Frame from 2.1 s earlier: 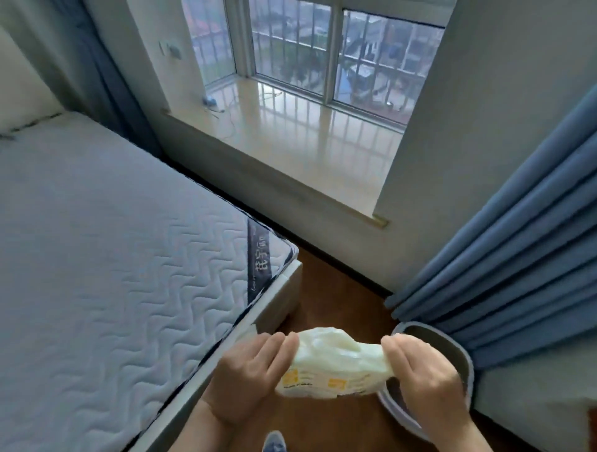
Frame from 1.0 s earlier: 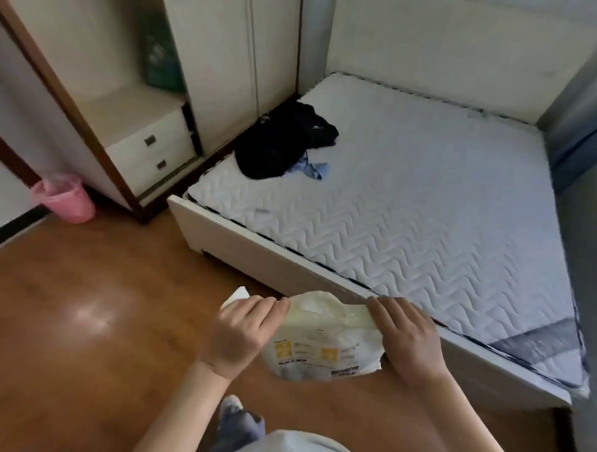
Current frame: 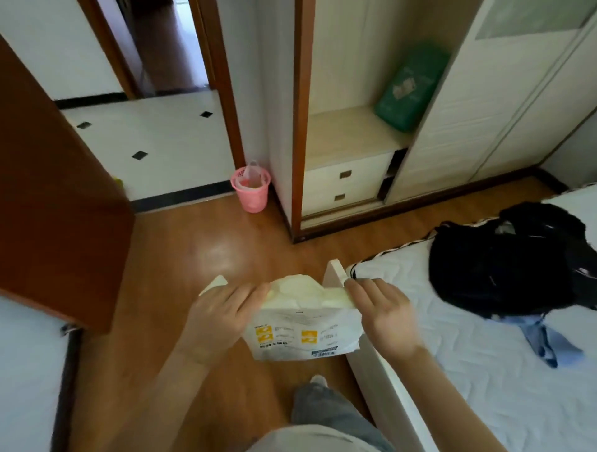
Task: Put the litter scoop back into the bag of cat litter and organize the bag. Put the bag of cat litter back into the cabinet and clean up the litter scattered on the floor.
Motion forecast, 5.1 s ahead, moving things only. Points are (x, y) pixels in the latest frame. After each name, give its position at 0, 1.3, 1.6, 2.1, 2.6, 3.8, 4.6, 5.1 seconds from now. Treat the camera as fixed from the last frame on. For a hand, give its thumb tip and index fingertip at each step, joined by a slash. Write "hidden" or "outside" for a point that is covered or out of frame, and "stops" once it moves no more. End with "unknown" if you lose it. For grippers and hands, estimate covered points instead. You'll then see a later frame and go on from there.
white and yellow cat litter bag: (300, 322) (342, 134) (346, 123) (339, 108) (318, 112) (293, 112) (288, 121) (289, 121)
left hand: (250, 291)/(262, 285) (318, 97)/(327, 84) (330, 103)/(334, 78) (331, 102)/(329, 78) (322, 100)/(315, 86) (313, 109)/(303, 95) (307, 116)/(303, 116) (332, 104)/(329, 104)
right hand: (360, 285)/(350, 282) (365, 85)/(367, 81) (367, 78)/(363, 75) (355, 57)/(345, 62) (328, 66)/(318, 72) (296, 75)/(284, 65) (289, 81)/(285, 91) (315, 97)/(318, 93)

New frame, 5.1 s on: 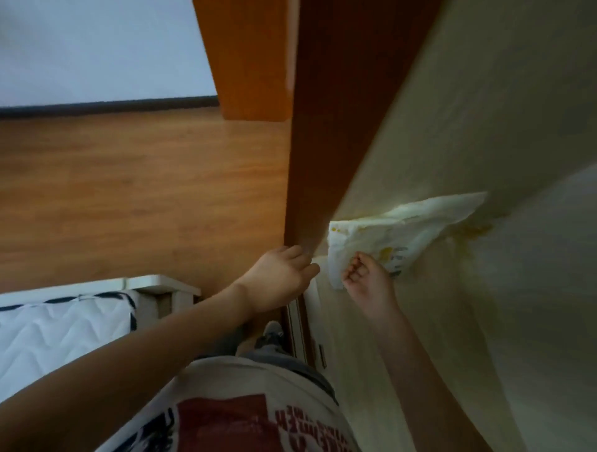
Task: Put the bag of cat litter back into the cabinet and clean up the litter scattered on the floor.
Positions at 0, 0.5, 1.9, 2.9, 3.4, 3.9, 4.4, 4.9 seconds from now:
left hand: (304, 281)/(308, 275) (119, 255)/(116, 225) outside outside outside outside outside outside
right hand: (353, 257)/(355, 259) (145, 235)/(143, 218) outside outside outside outside outside outside

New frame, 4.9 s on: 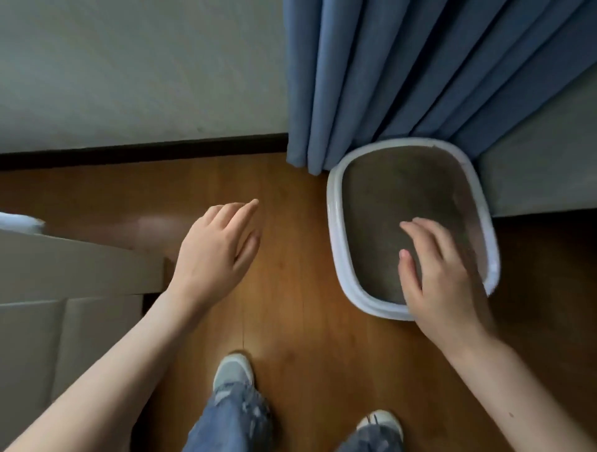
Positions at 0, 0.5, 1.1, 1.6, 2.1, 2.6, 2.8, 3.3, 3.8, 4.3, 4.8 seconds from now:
small bunch of cat litter granules: hidden hidden hidden (302, 230) (307, 246) (313, 263) (316, 264) (320, 272) (323, 280) stops
left hand: (255, 229)/(252, 202) (280, 230)/(280, 225) (294, 231)/(299, 227) (299, 229)/(301, 227) (309, 258)/(309, 258) (302, 240)/(303, 241) (300, 239)/(300, 241) (300, 242)/(306, 223) (302, 236)/(298, 233) (303, 234)/(301, 240) (308, 272)/(311, 273)
right hand: (407, 252)/(406, 227) (335, 227)/(333, 215) (304, 240)/(295, 239) (320, 254)/(309, 246) (321, 251)/(305, 242) (318, 254)/(303, 245) (320, 254)/(306, 247) (314, 258)/(295, 258) (325, 266)/(307, 264) (325, 268)/(310, 261) (313, 263)/(295, 254)

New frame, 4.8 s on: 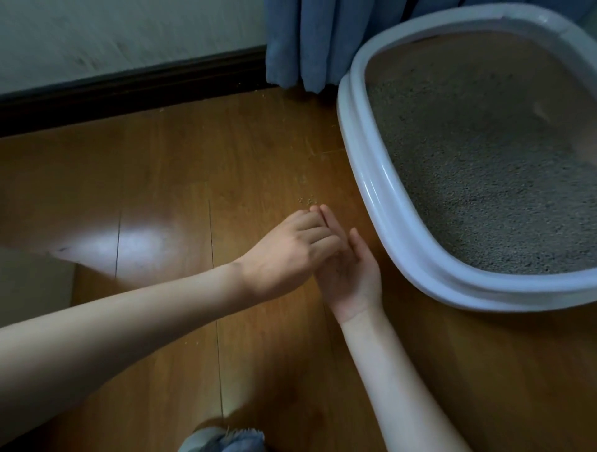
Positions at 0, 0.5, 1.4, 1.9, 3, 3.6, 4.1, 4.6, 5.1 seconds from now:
small bunch of cat litter granules: (356, 264) (356, 267) (378, 285) (374, 282) (379, 303) (368, 298) (359, 290) (368, 284) (363, 281)
left hand: (330, 246)/(336, 247) (313, 240)/(314, 242) (317, 251)/(317, 247) (330, 259)/(326, 261) (320, 262)/(321, 247) (325, 235)/(319, 239) (298, 242)/(301, 233) (323, 246)/(316, 235) (316, 242)/(311, 236)
right hand: (336, 231)/(299, 220) (359, 241)/(328, 228) (359, 262)/(342, 243) (377, 247)/(343, 234) (385, 270)/(355, 256) (372, 263)/(344, 249) (362, 258)/(332, 245) (375, 253)/(346, 239) (369, 251)/(338, 238)

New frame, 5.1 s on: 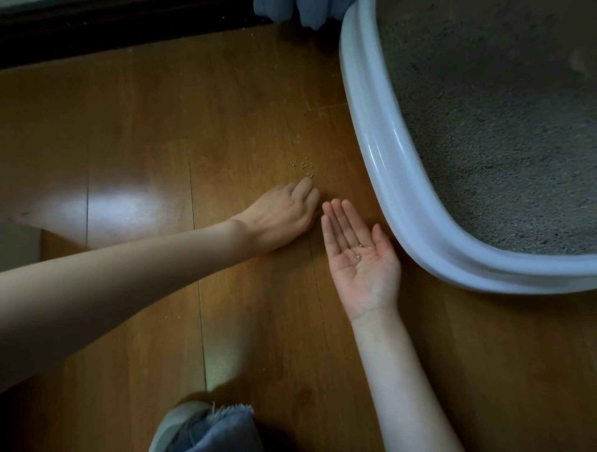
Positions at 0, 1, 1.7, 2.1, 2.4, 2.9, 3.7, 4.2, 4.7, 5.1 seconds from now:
small bunch of cat litter granules: (359, 255) (366, 256) (365, 258) (369, 259) (372, 260) (373, 259) (356, 251) (358, 250) (359, 249) (353, 249)
left hand: (309, 211)/(303, 204) (309, 221)/(305, 180) (321, 202)/(312, 211) (343, 225)/(355, 223) (305, 207)/(310, 205) (326, 213)/(329, 214) (310, 197)/(297, 135) (309, 176)/(314, 156) (314, 174)/(313, 174) (344, 228)/(357, 230)
right hand: (367, 222)/(333, 207) (375, 220)/(349, 203) (372, 222)/(346, 205) (364, 218)/(336, 201) (379, 222)/(352, 207) (381, 221)/(352, 206) (359, 216)/(331, 200) (361, 216)/(334, 199) (363, 215)/(335, 200) (353, 223)/(327, 206)

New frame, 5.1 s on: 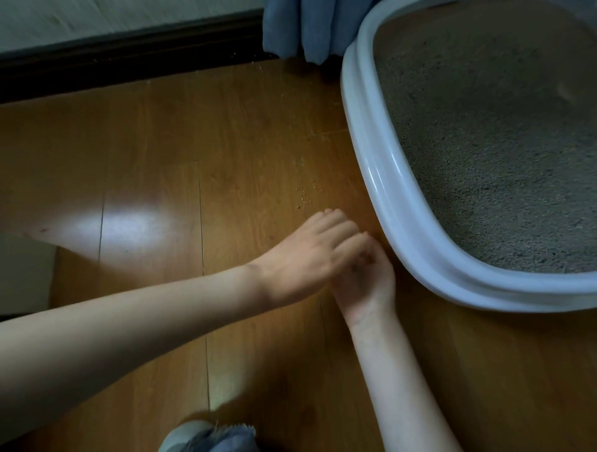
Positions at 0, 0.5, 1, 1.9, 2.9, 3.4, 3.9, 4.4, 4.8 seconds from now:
left hand: (346, 247)/(359, 248) (295, 183)/(303, 176) (316, 175)/(316, 172) (351, 250)/(359, 244) (303, 196)/(302, 197) (330, 200)/(334, 213) (341, 228)/(345, 226) (307, 192)/(309, 186) (297, 198)/(299, 196)
right hand: (355, 242)/(330, 225) (361, 234)/(334, 219) (363, 234)/(337, 220) (353, 238)/(327, 223) (363, 235)/(338, 219) (364, 239)/(343, 226) (368, 244)/(347, 227) (370, 238)/(344, 224) (365, 236)/(340, 222)

